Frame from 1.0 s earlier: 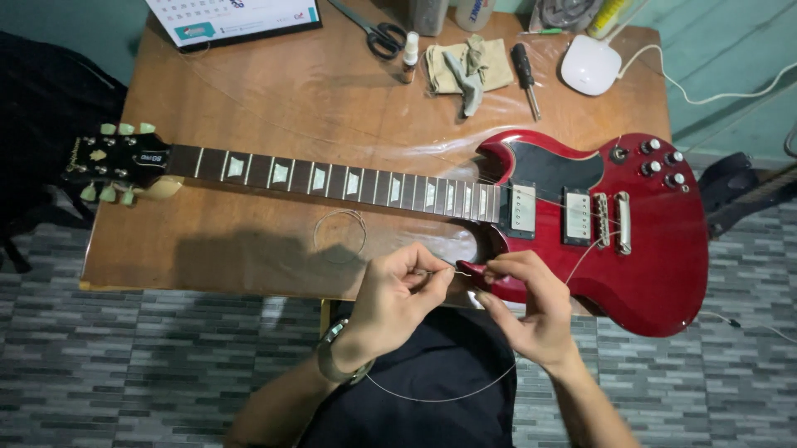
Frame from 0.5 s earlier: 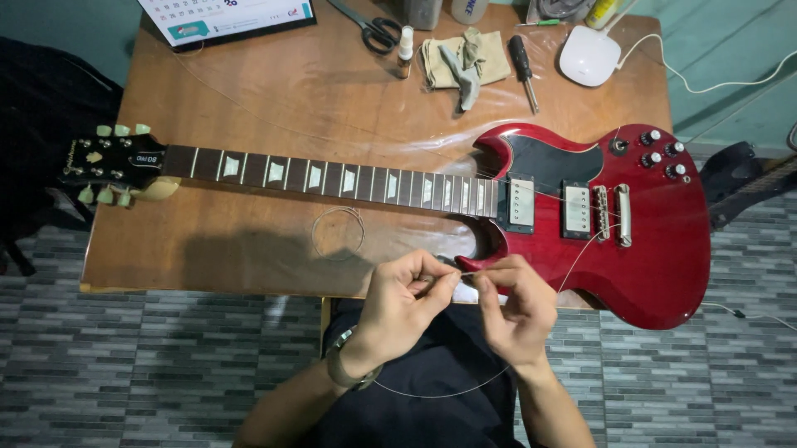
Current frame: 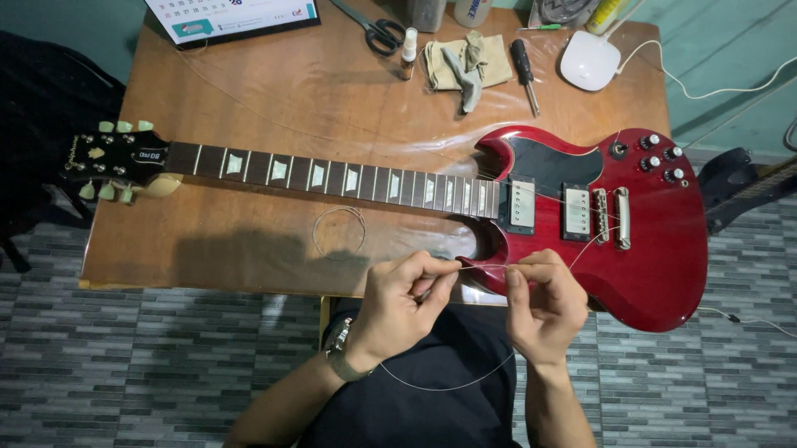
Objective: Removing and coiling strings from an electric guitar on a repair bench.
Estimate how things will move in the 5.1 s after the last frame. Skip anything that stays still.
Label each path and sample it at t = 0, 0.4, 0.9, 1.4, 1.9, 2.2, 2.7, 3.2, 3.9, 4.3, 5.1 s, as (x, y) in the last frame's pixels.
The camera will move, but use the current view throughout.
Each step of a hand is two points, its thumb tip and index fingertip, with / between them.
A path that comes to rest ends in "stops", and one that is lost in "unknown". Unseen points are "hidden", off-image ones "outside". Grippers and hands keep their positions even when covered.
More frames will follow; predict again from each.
loose metal guitar string: (446, 389) (449, 383) (456, 400) (458, 399) (442, 383) (438, 376) (443, 364) (482, 334) (467, 338) (471, 336) (507, 318)
left hand: (453, 274)/(460, 269) (460, 285)/(467, 287) (453, 279)/(450, 280) (469, 291)/(469, 287) (460, 310)/(462, 306) (463, 305)/(463, 299) (470, 292)/(474, 298) (470, 293)/(469, 292) (477, 294)/(466, 300) (450, 282)/(452, 279) (159, 237)/(162, 260)
right hand: (514, 265)/(509, 273) (518, 261)/(512, 268) (488, 341)/(507, 259) (490, 289)/(490, 288) (475, 308)/(473, 312) (484, 302)/(480, 303) (488, 294)/(486, 298) (484, 295)/(480, 297) (491, 297)/(488, 298) (490, 297)/(491, 281) (670, 264)/(658, 263)

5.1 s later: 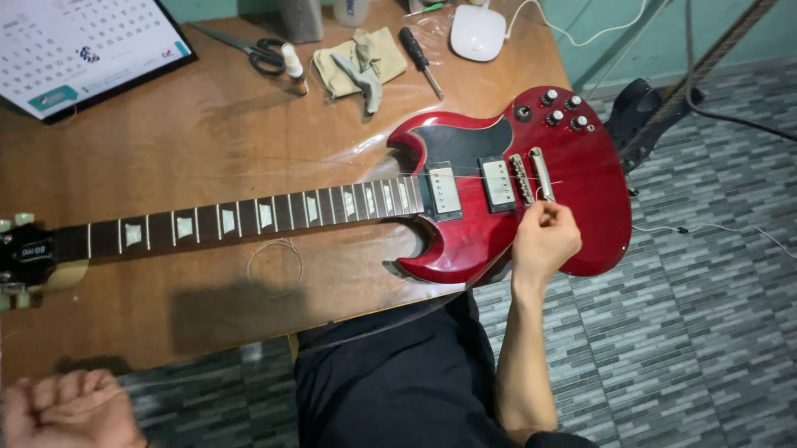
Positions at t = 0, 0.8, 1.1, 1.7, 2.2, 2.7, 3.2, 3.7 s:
loose metal guitar string: (423, 314) (548, 179) (542, 172) (583, 205) (608, 264) (462, 307) (472, 225) (367, 238)
left hand: (22, 386)/(36, 409) (230, 318)/(233, 315) (287, 285)/(287, 287) (416, 287)/(417, 287) (457, 324)/(456, 309) (441, 318)/(451, 304) (294, 201)/(306, 189) (348, 235)/(360, 233)
right hand: (543, 206)/(534, 209) (631, 233)/(633, 231) (557, 202)/(556, 177) (767, 274)/(755, 271) (697, 278)/(692, 274) (480, 318)/(471, 307) (530, 256)/(523, 247) (376, 243)/(366, 212)

